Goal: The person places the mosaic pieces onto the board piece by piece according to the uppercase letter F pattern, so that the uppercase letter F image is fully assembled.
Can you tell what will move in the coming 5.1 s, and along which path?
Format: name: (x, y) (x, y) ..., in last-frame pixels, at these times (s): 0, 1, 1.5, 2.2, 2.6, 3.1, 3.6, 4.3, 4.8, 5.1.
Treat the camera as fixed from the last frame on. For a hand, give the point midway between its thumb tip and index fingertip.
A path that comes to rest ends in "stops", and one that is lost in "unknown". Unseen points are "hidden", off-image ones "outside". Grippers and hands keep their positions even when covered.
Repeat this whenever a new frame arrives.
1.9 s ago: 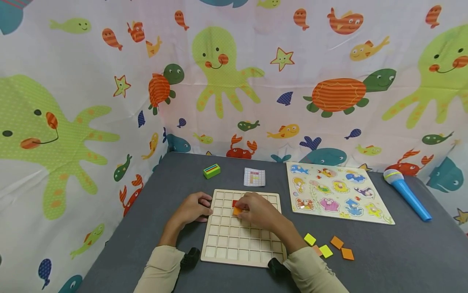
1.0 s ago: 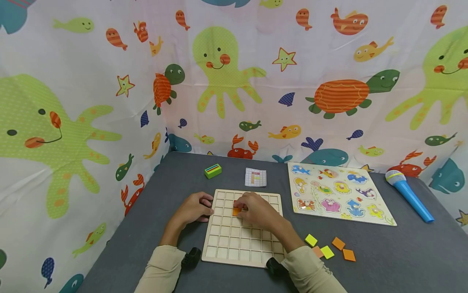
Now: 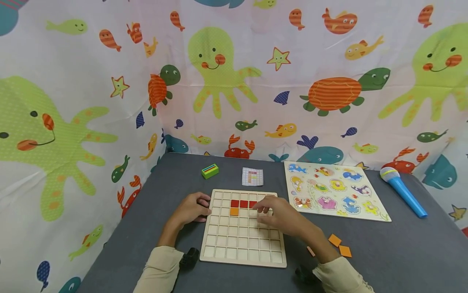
orange square mosaic tile: (335, 240) (335, 240) (335, 240) (335, 240) (335, 240) (335, 240) (334, 239) (331, 235) (320, 230) (310, 228)
right hand: (256, 213) (294, 221) (314, 228) (329, 231) (331, 234) (331, 235) (331, 235) (330, 234) (318, 230) (308, 228)

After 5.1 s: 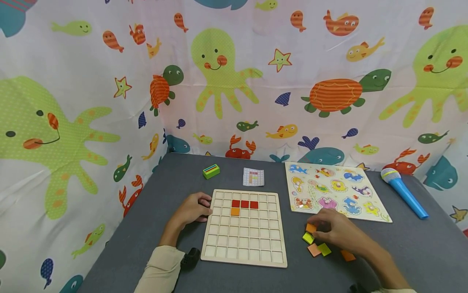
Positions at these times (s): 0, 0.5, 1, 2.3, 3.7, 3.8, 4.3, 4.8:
orange square mosaic tile: (311, 229) (294, 225) (278, 224) (244, 221) (235, 219) stops
right hand: (309, 229) (293, 226) (277, 223) (246, 220) (237, 218) (237, 218) (235, 219) (239, 217)

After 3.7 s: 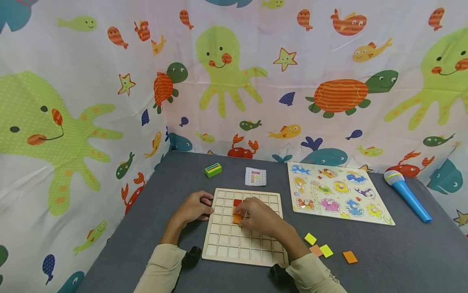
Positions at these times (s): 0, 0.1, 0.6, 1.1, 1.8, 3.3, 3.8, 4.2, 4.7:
right hand: (239, 218) (238, 218) (237, 218) (241, 217) (263, 219) (324, 235) (338, 243) (340, 247) (344, 252)

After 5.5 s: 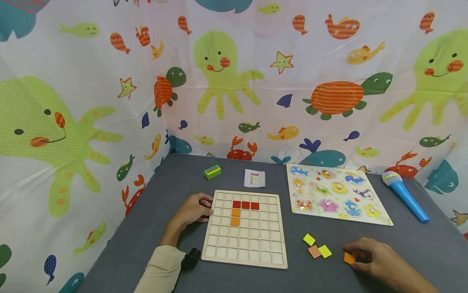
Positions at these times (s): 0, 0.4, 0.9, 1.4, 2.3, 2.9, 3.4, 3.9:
orange square mosaic tile: (350, 258) (339, 252) (318, 244) (298, 237) (270, 230) (251, 230) (241, 230) (236, 229)
right hand: (346, 255) (337, 249) (316, 243) (296, 237) (269, 230) (250, 230) (240, 229) (236, 229)

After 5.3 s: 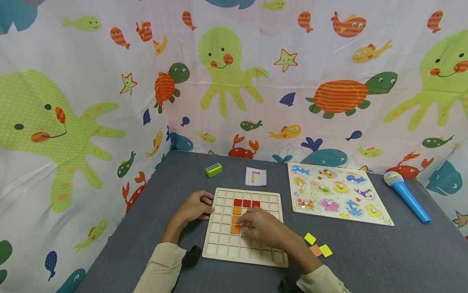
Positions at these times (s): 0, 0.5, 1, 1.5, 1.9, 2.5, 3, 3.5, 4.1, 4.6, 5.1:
orange square mosaic tile: (316, 251) hidden hidden hidden hidden (315, 251) (316, 250) (312, 246) (297, 242) (281, 239) (267, 238)
right hand: (242, 227) (253, 230) (271, 232) (290, 236) (301, 241) (311, 245) (313, 247) (310, 245) (294, 240) (279, 239) (265, 237)

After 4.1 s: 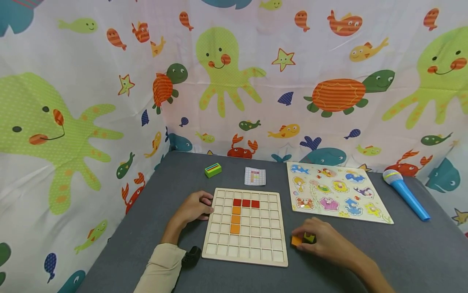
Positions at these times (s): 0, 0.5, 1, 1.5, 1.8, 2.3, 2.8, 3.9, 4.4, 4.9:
orange square mosaic tile: (296, 241) (281, 238) (267, 237) (254, 239) (246, 239) (237, 238) stops
right hand: (293, 239) (278, 238) (264, 237) (252, 239) (244, 239) (235, 238) (234, 238) (246, 236) (268, 235) (287, 231)

